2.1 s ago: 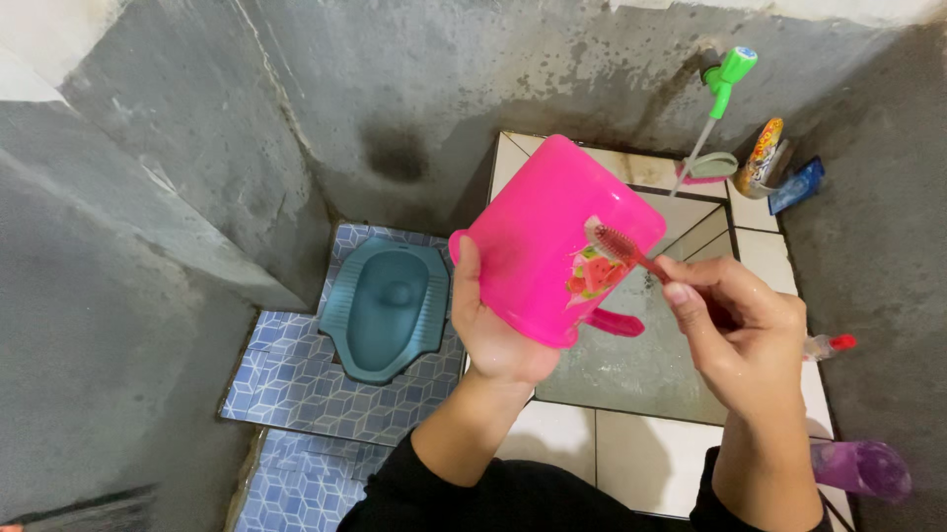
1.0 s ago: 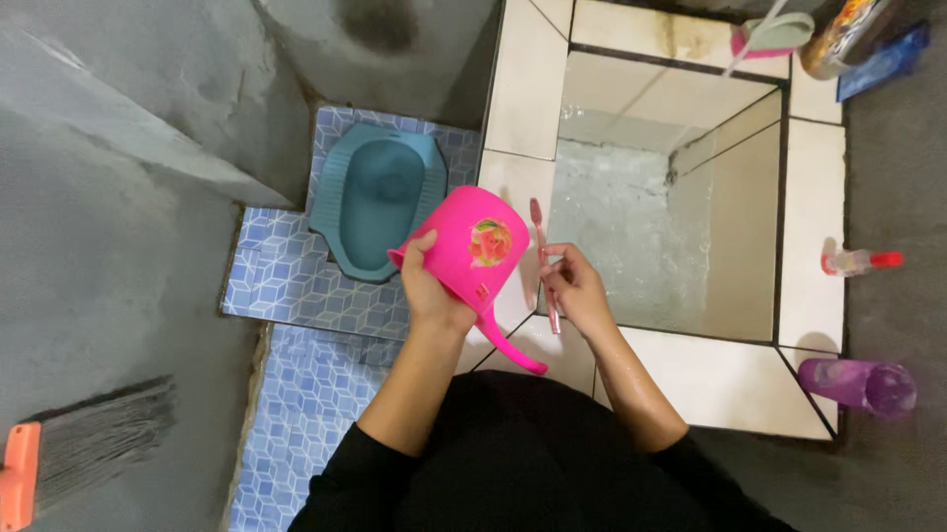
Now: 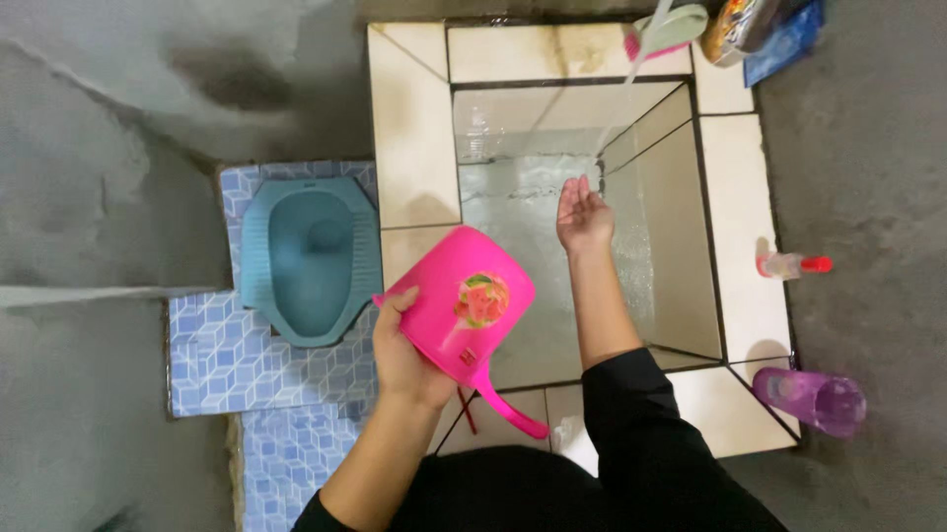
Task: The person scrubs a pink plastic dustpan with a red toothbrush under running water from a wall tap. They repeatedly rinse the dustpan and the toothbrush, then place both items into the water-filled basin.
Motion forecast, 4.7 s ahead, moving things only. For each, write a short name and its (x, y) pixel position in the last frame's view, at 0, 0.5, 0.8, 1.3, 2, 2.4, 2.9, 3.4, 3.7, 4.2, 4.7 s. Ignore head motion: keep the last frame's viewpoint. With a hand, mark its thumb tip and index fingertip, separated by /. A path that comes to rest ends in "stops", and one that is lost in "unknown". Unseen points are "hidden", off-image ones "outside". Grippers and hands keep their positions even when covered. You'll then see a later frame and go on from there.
pink plastic water dipper: (463, 303) (534, 248) (522, 251) (396, 282) (263, 388) (269, 362) (318, 384) (290, 449) (255, 476) (309, 477) (324, 441)
red toothbrush: (462, 399) (462, 399) (462, 399) (462, 399) (462, 399) (462, 399) (447, 376) (506, 327) (546, 447) (480, 517) (461, 525)
left hand: (412, 292)/(440, 267) (501, 230)/(523, 217) (488, 238)/(512, 222) (346, 296)/(373, 255) (227, 422)/(260, 362) (294, 392)/(283, 357) (340, 420)/(332, 382) (239, 509)/(269, 434) outside/(225, 466) outside/(276, 458) (260, 531)/(304, 440)
right hand: (598, 193)/(583, 177) (579, 196)/(568, 186) (579, 190)/(572, 185) (478, 162)/(468, 179) (216, 386)/(235, 381) (291, 385)/(248, 371) (447, 400)/(466, 380) (520, 352)/(519, 330) (567, 468)/(565, 441) (520, 519)/(509, 500) (499, 526)/(484, 510)

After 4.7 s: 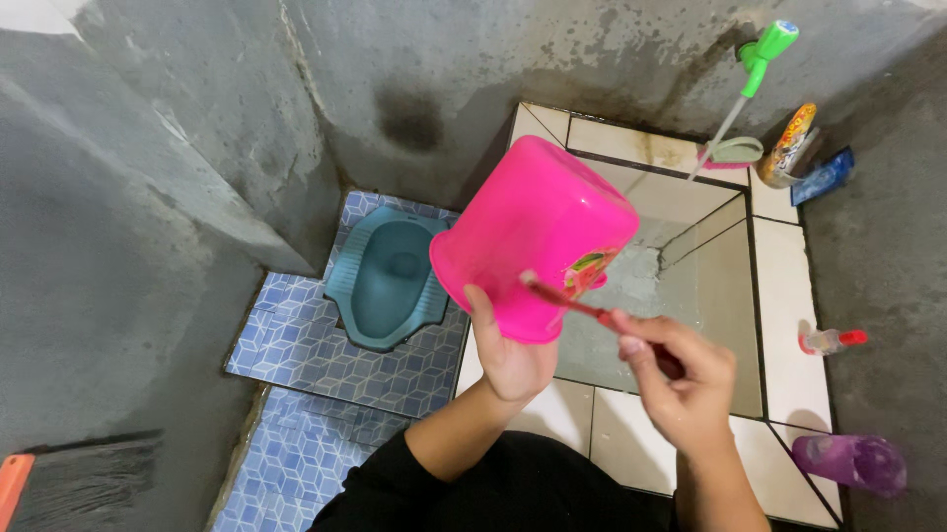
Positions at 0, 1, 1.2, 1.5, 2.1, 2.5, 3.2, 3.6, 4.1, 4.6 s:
pink plastic water dipper: (534, 238) (530, 261) (541, 274) (522, 266) (532, 273) (532, 271) (525, 275) (531, 260) (595, 230) (633, 172)
red toothbrush: (607, 318) (669, 299) (676, 287) (679, 314) (684, 298) (689, 311) (683, 310) (656, 272) (700, 235) (799, 80)
left hand: (468, 292)/(514, 242) (503, 309)/(515, 272) (510, 319)/(517, 280) (490, 311)/(498, 268) (501, 322)/(510, 281) (500, 320)/(512, 281) (493, 319)/(502, 277) (506, 289)/(509, 257) (577, 245)/(581, 223) (622, 178)/(616, 162)
right hand: (627, 335)/(622, 315) (691, 315)/(689, 291) (699, 302)/(699, 280) (705, 328)/(695, 308) (704, 309)/(704, 288) (714, 326)/(711, 305) (706, 320)/(701, 299) (672, 287)/(667, 272) (708, 255)/(705, 238) (757, 107)/(772, 91)

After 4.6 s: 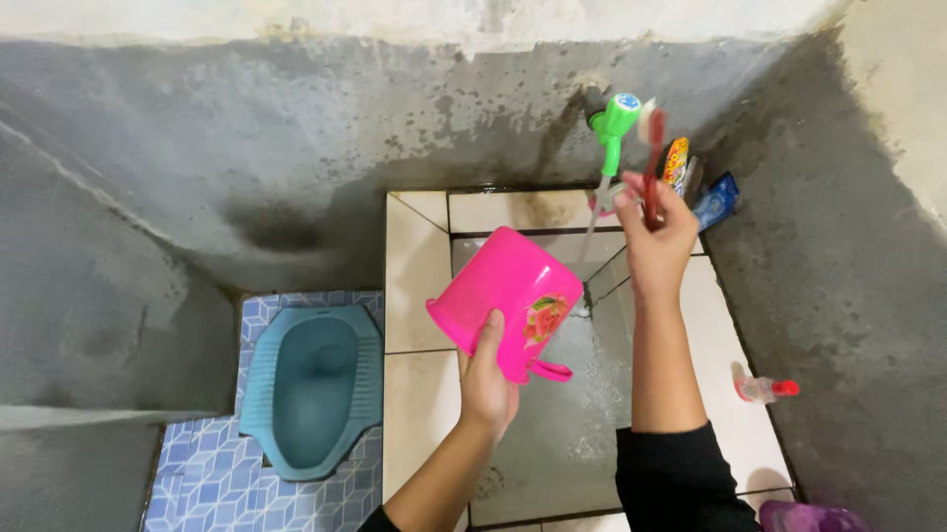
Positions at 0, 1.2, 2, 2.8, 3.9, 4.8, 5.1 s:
pink plastic water dipper: (506, 300) (484, 320) (400, 453) (388, 515) (385, 531) (390, 495) (396, 496)
red toothbrush: (651, 171) (643, 101) (571, 496) outside outside outside outside
green tap knob: (623, 112) (622, 112) (614, 138) stops
left hand: (492, 316)/(489, 287) (467, 337)/(466, 306) (385, 518)/(377, 463) outside outside/(343, 531) outside/(365, 523) outside/(366, 519)
right hand: (621, 200)/(631, 181) (613, 130)/(640, 115) (595, 504)/(580, 483) outside outside outside outside

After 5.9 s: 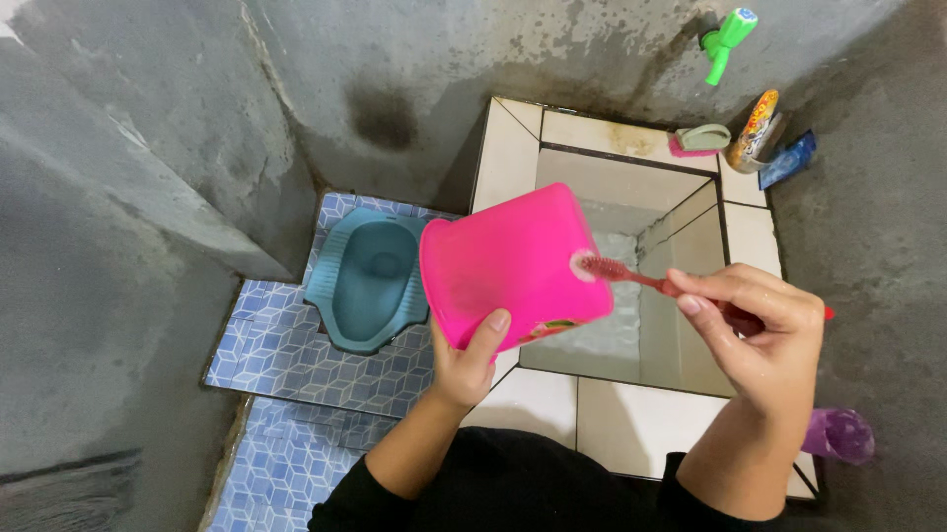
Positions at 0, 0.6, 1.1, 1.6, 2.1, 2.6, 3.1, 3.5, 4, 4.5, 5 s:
pink plastic water dipper: (515, 267) (519, 274) (520, 275) (538, 266) (592, 182) (588, 168) (591, 174) (578, 179) (535, 225) (468, 273) (472, 294)
red toothbrush: (667, 287) (663, 282) (661, 284) (670, 277) (677, 188) (752, 0) (739, 9) (750, 19) (679, 208) (604, 311) (638, 348)
green tap knob: (737, 25) (737, 25) (737, 25) (737, 25) (737, 25) (735, 8) (737, 6) (740, 6) (729, 29) stops
left hand: (499, 319)/(491, 285) (502, 321)/(492, 283) (501, 320)/(496, 286) (516, 288)/(506, 257) (579, 184)/(575, 171) (579, 165)/(570, 157) (580, 170)/(573, 163) (567, 177)/(559, 166) (534, 258)/(523, 223) (471, 328)/(461, 285) (464, 360)/(462, 317)
right hand: (680, 299)/(679, 272) (683, 296)/(678, 270) (679, 294)/(675, 271) (683, 289)/(678, 267) (684, 202)/(680, 185) (707, 27)/(747, 6) (725, 26)/(743, 4) (730, 44)/(755, 13) (700, 227)/(687, 197) (628, 326)/(619, 299) (662, 355)/(649, 328)

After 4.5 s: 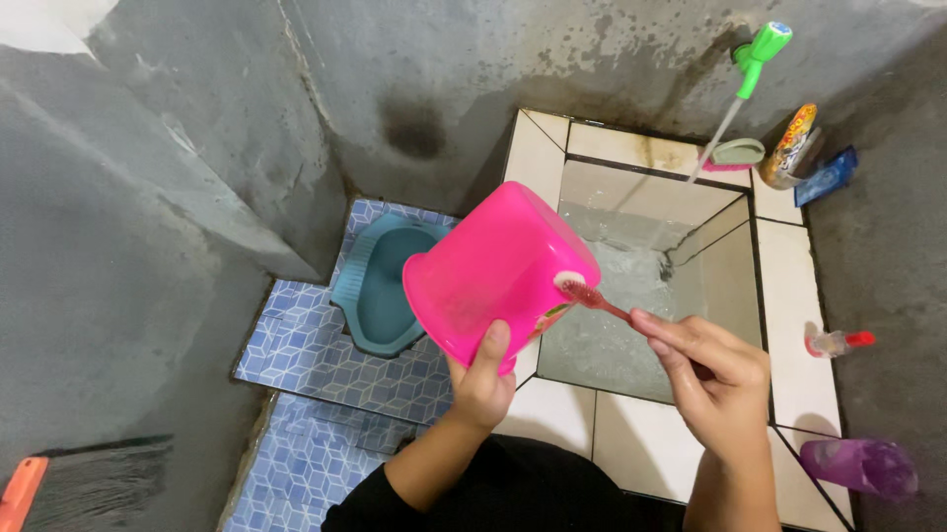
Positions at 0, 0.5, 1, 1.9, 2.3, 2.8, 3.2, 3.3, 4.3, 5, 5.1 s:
pink plastic water dipper: (500, 275) (504, 295) (503, 291) (531, 308) (528, 307) (516, 297) (524, 291) (523, 293) (520, 277) (527, 277) (528, 277)
red toothbrush: (633, 319) (667, 357) (668, 361) (669, 328) (665, 321) (676, 336) (679, 309) (684, 329) (611, 347) (658, 302) (616, 337)
left hand: (500, 329)/(493, 287) (493, 359)/(494, 317) (490, 352)/(482, 306) (505, 358)/(507, 318) (488, 358)/(488, 301) (497, 348)/(496, 306) (512, 346)/(516, 314) (512, 343)/(520, 320) (531, 339)/(537, 344) (550, 338)/(552, 341) (550, 341)/(554, 329)
right hand: (657, 336)/(649, 309) (691, 366)/(679, 338) (693, 368)/(676, 345) (688, 343)/(682, 317) (681, 337)/(674, 312) (692, 343)/(683, 321) (699, 327)/(696, 299) (703, 341)/(695, 315) (634, 356)/(629, 332) (675, 323)/(669, 295) (641, 355)/(632, 328)

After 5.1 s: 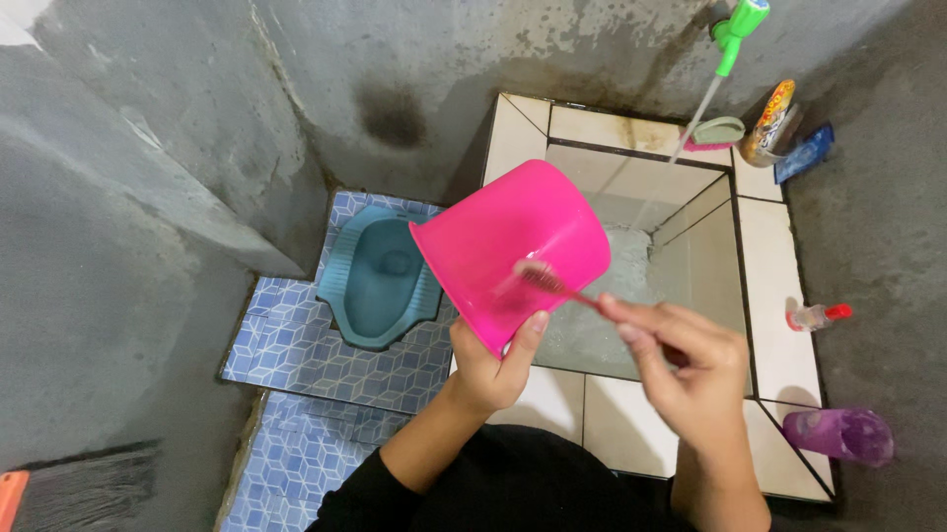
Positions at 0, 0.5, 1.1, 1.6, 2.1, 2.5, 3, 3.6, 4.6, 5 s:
pink plastic water dipper: (512, 251) (514, 254) (503, 234) (515, 234) (496, 240) (501, 245) (511, 252) (514, 238) (503, 248) (507, 252)
red toothbrush: (602, 307) (587, 317) (599, 303) (593, 308) (608, 298) (627, 300) (652, 287) (584, 324) (621, 285) (643, 298)
left hand: (537, 314)/(540, 301) (545, 319)/(548, 309) (516, 293)/(517, 264) (496, 282)/(493, 240) (500, 305)/(484, 265) (485, 291)/(472, 253) (491, 298)/(493, 270) (465, 262)/(475, 226) (453, 272)/(462, 231) (454, 270)/(466, 234)
right hand: (627, 323)/(618, 297) (618, 328)/(607, 302) (623, 319)/(614, 293) (615, 323)/(612, 297) (628, 311)/(626, 283) (643, 312)/(641, 284) (670, 295)/(667, 266) (607, 332)/(599, 309) (636, 300)/(636, 274) (654, 309)/(656, 283)

